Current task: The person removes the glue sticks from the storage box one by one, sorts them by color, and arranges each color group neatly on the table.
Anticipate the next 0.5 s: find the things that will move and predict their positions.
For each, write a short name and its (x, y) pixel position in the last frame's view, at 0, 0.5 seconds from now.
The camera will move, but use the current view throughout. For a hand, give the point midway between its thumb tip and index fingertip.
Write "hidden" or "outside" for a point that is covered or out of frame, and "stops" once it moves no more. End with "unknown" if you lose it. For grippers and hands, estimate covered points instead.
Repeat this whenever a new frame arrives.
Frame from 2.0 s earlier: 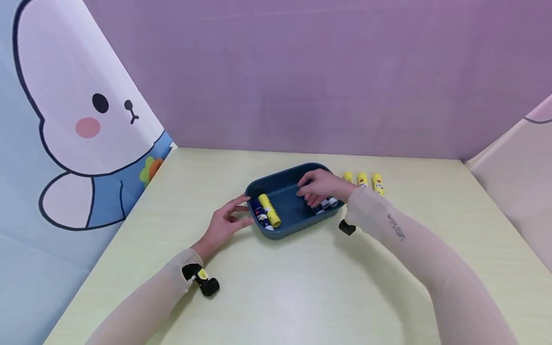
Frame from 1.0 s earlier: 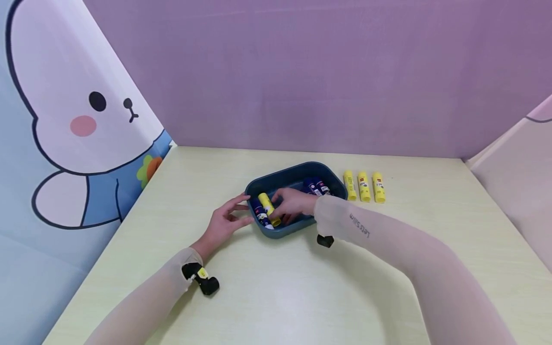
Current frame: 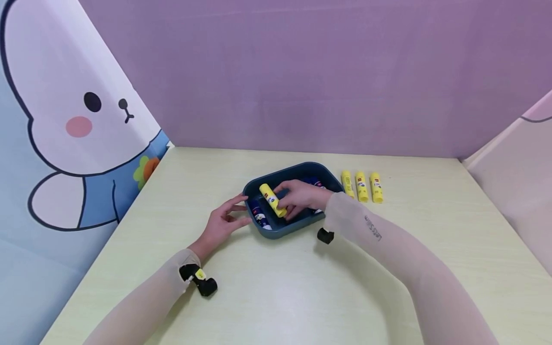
yellow glue stick: (273, 200) (281, 191)
right hand: (274, 201) (284, 192)

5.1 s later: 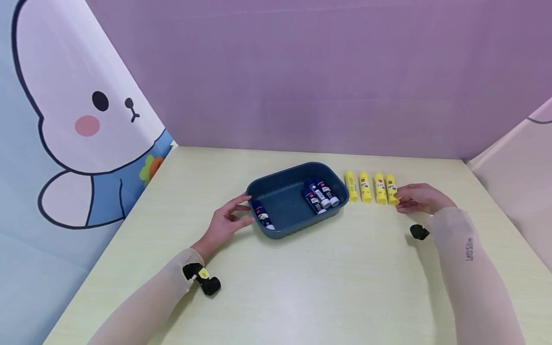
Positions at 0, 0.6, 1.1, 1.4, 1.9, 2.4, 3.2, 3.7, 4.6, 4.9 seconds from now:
dark blue glue stick: (263, 216) (263, 216) (263, 216) (263, 216) (263, 216) (263, 216) (263, 216) (263, 213) (267, 207) (274, 199)
right hand: (394, 194) (393, 184) (373, 176) (361, 177) (336, 178) (304, 193) (270, 210) (262, 212) (267, 202) (274, 194)

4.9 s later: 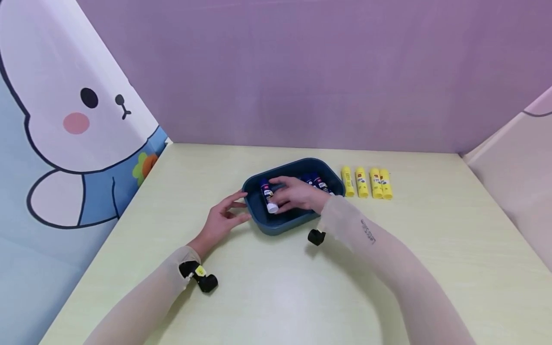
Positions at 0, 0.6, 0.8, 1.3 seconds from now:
dark blue glue stick: (269, 196) (279, 188) (281, 188) (299, 181)
right hand: (269, 191) (280, 182) (283, 183) (301, 176)

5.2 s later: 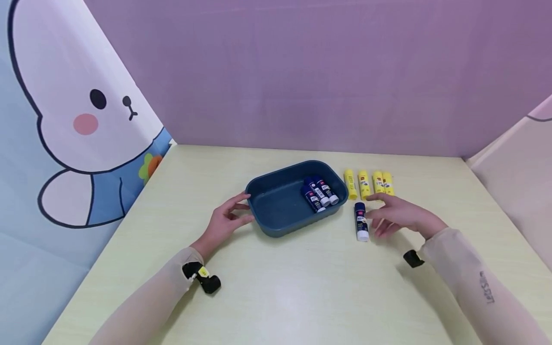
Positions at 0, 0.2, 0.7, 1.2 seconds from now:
right hand: (364, 208) (362, 199) (350, 185) (333, 178)

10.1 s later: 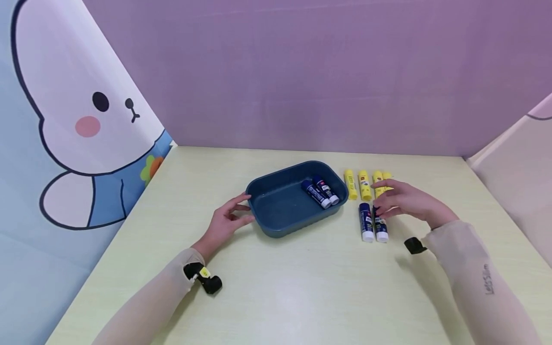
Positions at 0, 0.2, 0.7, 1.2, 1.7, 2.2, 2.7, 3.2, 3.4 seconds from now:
dark blue glue stick: (316, 194) (316, 194) (316, 194) (316, 194) (316, 194) (316, 194) (304, 198) stops
right hand: (373, 196) (366, 191) (352, 182) (338, 172) (318, 170) (304, 175) (301, 195) stops

